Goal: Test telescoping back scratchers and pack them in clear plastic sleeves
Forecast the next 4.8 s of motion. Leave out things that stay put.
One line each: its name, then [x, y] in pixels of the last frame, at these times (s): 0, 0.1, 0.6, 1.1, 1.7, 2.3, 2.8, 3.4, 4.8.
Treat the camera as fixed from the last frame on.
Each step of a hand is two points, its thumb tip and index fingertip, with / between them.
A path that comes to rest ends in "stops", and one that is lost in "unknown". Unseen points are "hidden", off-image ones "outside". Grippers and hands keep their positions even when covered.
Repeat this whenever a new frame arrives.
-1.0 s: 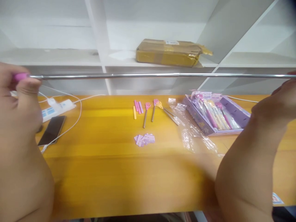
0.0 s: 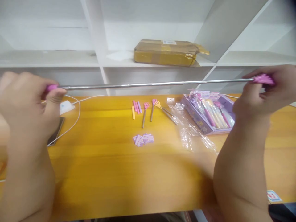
pink telescoping back scratcher: [153, 84] [148, 85] [151, 85] [147, 91] [123, 110] [127, 121] [122, 120] [122, 119] [113, 98]
left hand: [66, 92]/[61, 95] [68, 90]/[63, 95] [65, 93]/[65, 97] [88, 98]/[81, 103] [118, 112]/[111, 116] [130, 121]/[123, 125] [128, 122]/[121, 123] [127, 122]/[120, 122] [84, 98]/[76, 98]
right hand: [242, 86]/[235, 80] [238, 85]/[230, 80] [244, 86]/[234, 79] [222, 87]/[216, 82] [160, 112]/[160, 106] [141, 128]/[140, 121] [151, 127]/[146, 121] [147, 126]/[153, 125] [175, 99]/[172, 103]

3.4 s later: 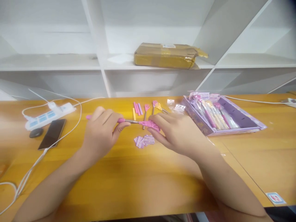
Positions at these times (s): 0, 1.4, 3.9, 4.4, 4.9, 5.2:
pink telescoping back scratcher: [123, 121] [115, 101] [137, 77] [137, 80] [135, 97] [116, 118]
left hand: [129, 123]/[122, 124] [87, 100]/[79, 100] unknown
right hand: [149, 128]/[154, 126] [176, 101]/[173, 105] [254, 84]/[257, 76] [251, 84]/[254, 77] [211, 90]/[217, 82] [153, 116]/[154, 112]

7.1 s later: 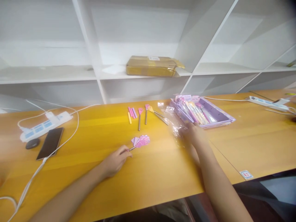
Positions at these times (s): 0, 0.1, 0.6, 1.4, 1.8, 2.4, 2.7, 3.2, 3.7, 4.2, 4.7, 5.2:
pink telescoping back scratcher: [125, 152] [125, 152] [128, 154] [128, 155] [155, 144] [143, 147] [141, 148] [144, 145] [142, 149] [139, 153] [135, 145] [133, 147]
clear plastic sleeve: [182, 126] [182, 127] [162, 130] [119, 151] [118, 149] [101, 140] [102, 140] [107, 138] [109, 138] [110, 138] [105, 135] [108, 136]
left hand: [126, 156]/[132, 158] [125, 157]/[132, 159] [132, 165]/[135, 161] [132, 169]/[131, 169] [131, 166]/[128, 167] [121, 147]/[118, 150] [122, 146]/[122, 142] [118, 141]/[119, 143] [121, 144]/[122, 146] [125, 149]/[125, 148] [119, 142]/[120, 142] [119, 143]/[120, 144]
right hand: [183, 129]/[186, 126] [184, 129]/[186, 126] [160, 139]/[162, 141] [137, 147]/[140, 149] [156, 135]/[153, 144] [138, 146]/[137, 150] [136, 148]/[135, 148] [138, 145]/[136, 144] [137, 148]/[135, 149] [134, 155]/[134, 137] [138, 144]/[137, 138] [140, 147]/[136, 140]

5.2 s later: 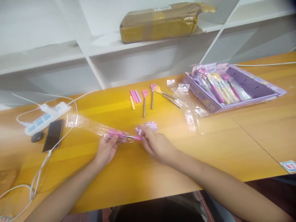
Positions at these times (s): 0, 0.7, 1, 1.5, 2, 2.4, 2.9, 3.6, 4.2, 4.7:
pink telescoping back scratcher: [135, 138] [131, 140] [125, 133] [119, 135] [117, 135] [112, 137] [113, 137] [114, 137] [117, 131] [121, 135]
clear plastic sleeve: [101, 129] [102, 129] [103, 128] [101, 132] [101, 132] [102, 134] [106, 133] [111, 136] [116, 132] [119, 131]
left hand: [118, 135]/[120, 135] [123, 138]/[125, 138] [119, 132]/[121, 133] [120, 133]/[124, 133] [121, 134]/[124, 135] [126, 141]/[129, 141] [130, 146]/[132, 145] [131, 150]/[133, 147] [126, 145]/[128, 136] [128, 145]/[129, 135]
right hand: [144, 137]/[138, 129] [141, 145]/[137, 131] [141, 139]/[138, 134] [140, 140]/[138, 137] [140, 139]/[140, 143] [134, 144]/[139, 145] [136, 149]/[139, 151] [133, 151]/[141, 154] [136, 156]/[133, 157] [135, 161]/[133, 160]

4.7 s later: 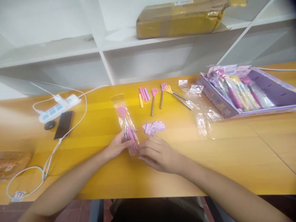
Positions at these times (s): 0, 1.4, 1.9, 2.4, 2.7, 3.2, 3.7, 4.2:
pink telescoping back scratcher: [129, 130] [129, 130] [130, 130] [132, 136] [132, 138] [132, 134] [132, 143] [133, 156]
clear plastic sleeve: [126, 126] [125, 125] [126, 125] [131, 131] [132, 134] [131, 131] [130, 139] [134, 157]
left hand: [134, 141]/[135, 131] [138, 148]/[137, 139] [138, 149]/[138, 140] [141, 158]/[139, 147] [138, 156]/[138, 144] [135, 149]/[137, 142] [126, 129]/[126, 122] [122, 123]/[118, 116]
right hand: [141, 157]/[139, 156] [144, 143]/[145, 144] [141, 144]/[142, 142] [139, 150]/[140, 157] [138, 153]/[136, 164] [139, 148]/[138, 157] [141, 159]/[141, 165] [146, 140]/[150, 143]

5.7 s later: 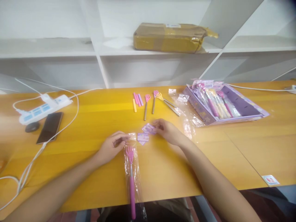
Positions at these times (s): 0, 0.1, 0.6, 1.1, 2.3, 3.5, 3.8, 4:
pink telescoping back scratcher: [132, 181] [132, 181] [133, 183] [134, 182] [135, 185] stops
small purple label card: [151, 128] [151, 125] [132, 153] [135, 147] [142, 135] [134, 133] [133, 136] [133, 136]
left hand: [125, 141]/[130, 138] [125, 141]/[130, 138] [125, 142]/[131, 136] [121, 139]/[130, 133] [126, 144]/[133, 131] [116, 134]/[134, 135] [116, 132]/[132, 133] [116, 131]/[132, 133]
right hand: [154, 128]/[152, 125] [153, 124]/[150, 124] [135, 153]/[135, 153] [136, 147]/[134, 146] [142, 137]/[140, 137] [139, 135]/[137, 131] [139, 136]/[133, 132] [139, 137]/[134, 131]

